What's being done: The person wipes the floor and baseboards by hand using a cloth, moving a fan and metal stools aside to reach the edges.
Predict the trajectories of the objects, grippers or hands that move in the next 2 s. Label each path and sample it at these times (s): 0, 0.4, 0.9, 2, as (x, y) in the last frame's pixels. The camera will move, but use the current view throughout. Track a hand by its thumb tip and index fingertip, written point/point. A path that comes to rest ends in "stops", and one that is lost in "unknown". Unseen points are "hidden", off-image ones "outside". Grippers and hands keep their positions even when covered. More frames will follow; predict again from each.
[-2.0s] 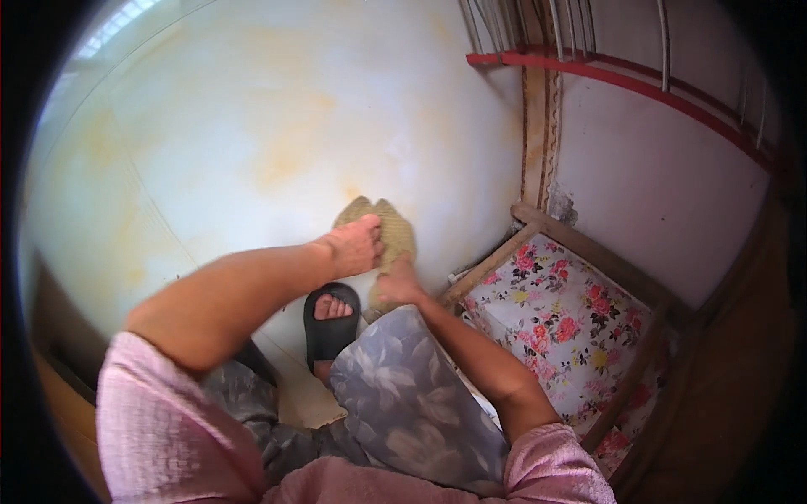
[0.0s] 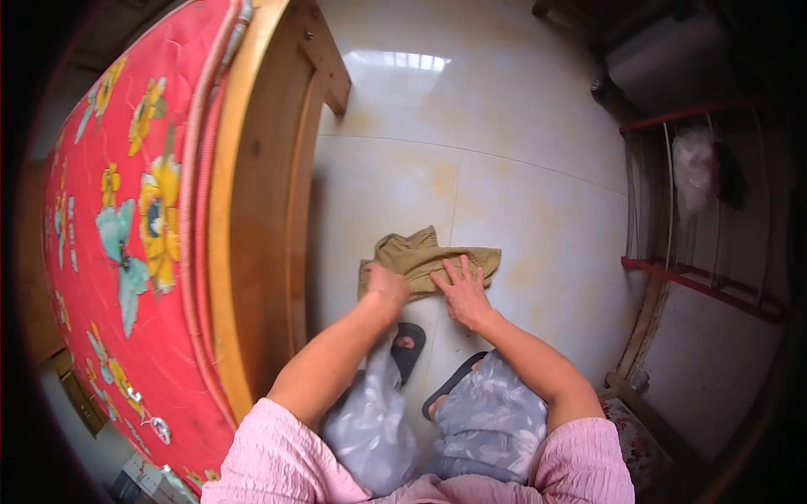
left hand: (396, 289)/(396, 285) (310, 383)/(311, 349) (314, 382)/(302, 366) (314, 356)/(305, 353)
right hand: (454, 290)/(435, 267) (451, 294)/(436, 268) (427, 303)/(428, 279) (420, 470)/(424, 463)

